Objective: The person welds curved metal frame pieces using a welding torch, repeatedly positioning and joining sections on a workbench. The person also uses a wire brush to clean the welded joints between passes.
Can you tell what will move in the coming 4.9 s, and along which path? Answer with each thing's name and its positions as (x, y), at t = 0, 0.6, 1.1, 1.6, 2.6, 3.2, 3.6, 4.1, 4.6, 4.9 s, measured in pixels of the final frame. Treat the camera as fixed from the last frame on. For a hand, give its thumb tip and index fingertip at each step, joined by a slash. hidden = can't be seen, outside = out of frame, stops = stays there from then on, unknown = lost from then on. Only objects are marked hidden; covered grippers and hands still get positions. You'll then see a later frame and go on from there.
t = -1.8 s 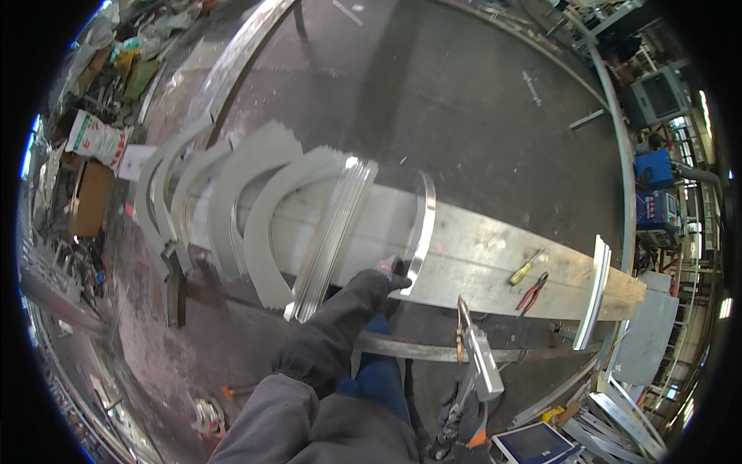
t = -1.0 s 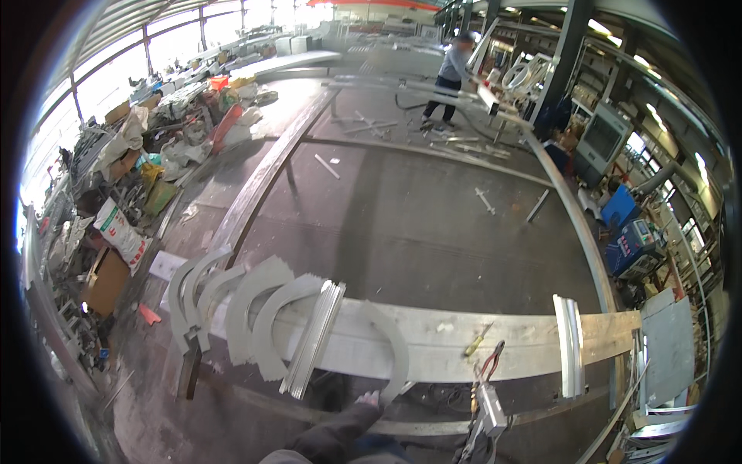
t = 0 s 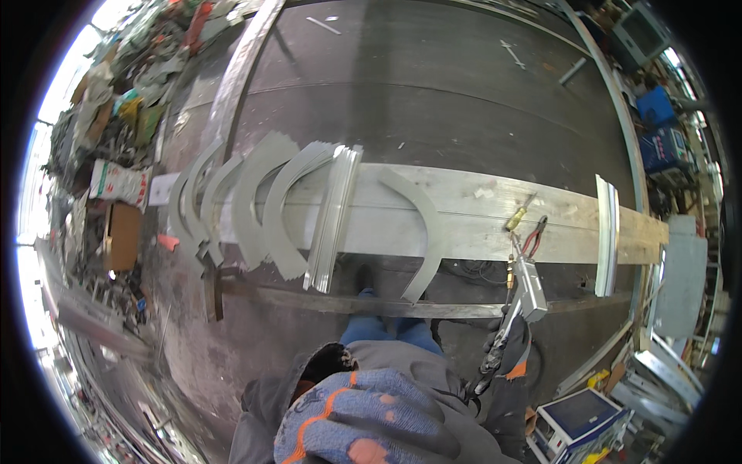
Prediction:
curved metal frame piece: (432, 232) (432, 232) (433, 233) (363, 200) (415, 261) (421, 249) (428, 260) (438, 272) stops
silver handheld welding torch: (527, 290) (495, 329) (486, 358) (503, 289) (477, 301) (474, 295) (475, 267) (471, 250) stops
left hand: (410, 458)/(471, 419) (424, 212)/(437, 182) (398, 206)/(411, 189) (367, 257)/(353, 250) (402, 312)/(392, 301) (425, 288)/(413, 282) (426, 289)/(421, 290) (420, 280)/(431, 291) stops
right hand: (518, 318)/(504, 313) (476, 358)/(465, 357) (458, 386)/(450, 382) (494, 320)/(482, 317) (472, 324)/(465, 324) (470, 320)/(459, 320) (480, 296)/(456, 312) (479, 271)/(447, 298) stops

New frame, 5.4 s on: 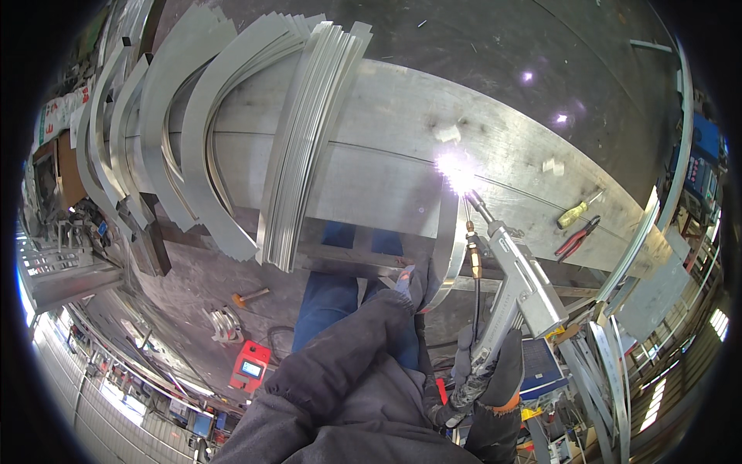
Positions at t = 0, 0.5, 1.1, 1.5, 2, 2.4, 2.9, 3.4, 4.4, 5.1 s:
curved metal frame piece: (450, 241) (452, 243) (456, 241) (454, 239) (454, 235) (454, 233) (455, 231) (454, 231) (452, 230) (453, 225)
silver handheld welding torch: (521, 280) (522, 284) (528, 292) (524, 287) (522, 283) (521, 281) (521, 285) (518, 294) (513, 312) (510, 322)
left hand: (416, 256)/(431, 276) (419, 256)/(432, 273) (425, 253)/(435, 272) (427, 250)/(440, 271) (445, 296)/(442, 274) (448, 299)/(437, 276) (449, 301)/(432, 263) (449, 300)/(438, 272) (449, 295)/(432, 268) (445, 290)/(431, 269)
right hand: (520, 330)/(471, 338) (516, 334)/(473, 338) (525, 339)/(472, 342) (522, 333)/(470, 341) (518, 329)/(468, 340) (516, 329)/(468, 341) (515, 333)/(473, 341) (517, 339)/(473, 349) (506, 357)/(464, 366) (500, 366)/(463, 371)

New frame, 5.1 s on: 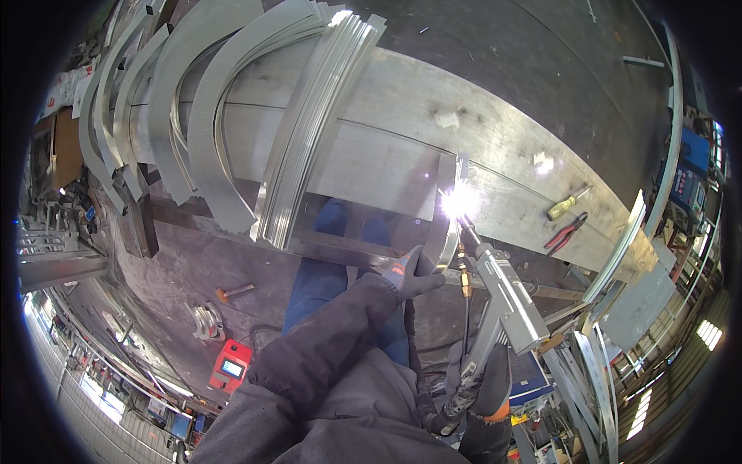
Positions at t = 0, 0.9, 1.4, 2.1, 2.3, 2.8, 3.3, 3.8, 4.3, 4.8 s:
curved metal frame piece: (446, 215) (448, 212) (448, 210) (434, 205) stops
silver handheld welding torch: (507, 300) (497, 317) (492, 326) (504, 307) (504, 299) (507, 292) (504, 293) (498, 304) (494, 313) (503, 322)
left hand: (438, 277)/(424, 259) (441, 276)/(430, 265) (439, 274)/(429, 257) (420, 271)/(409, 265) (421, 272)/(409, 266) (420, 274)/(413, 262) (421, 274)/(410, 267) (420, 271)/(409, 265) (421, 270)/(407, 265) (418, 273)/(404, 235)
right hand: (499, 345)/(460, 353) (479, 362)/(457, 359) (482, 367)/(457, 364) (489, 354)/(464, 348) (497, 344)/(452, 350) (505, 334)/(451, 348) (501, 336)/(451, 348) (494, 344)/(448, 356) (493, 351)/(446, 362) (493, 366)/(453, 366)

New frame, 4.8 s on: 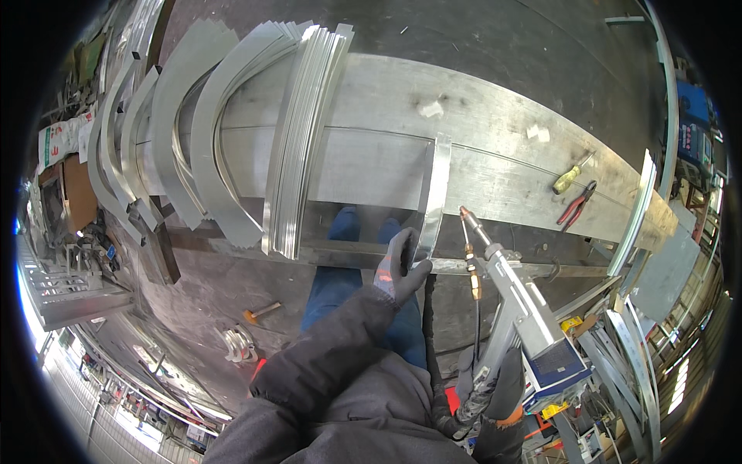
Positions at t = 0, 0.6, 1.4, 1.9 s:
silver handheld welding torch: (518, 304) (525, 225) (521, 219) (522, 225)
left hand: (428, 266)/(410, 231) (427, 281)/(434, 249) (427, 282)/(433, 250) (420, 276)/(434, 251)
right hand: (512, 351)/(473, 355) (535, 267)/(475, 297) (535, 258)/(475, 291) (531, 267)/(477, 295)

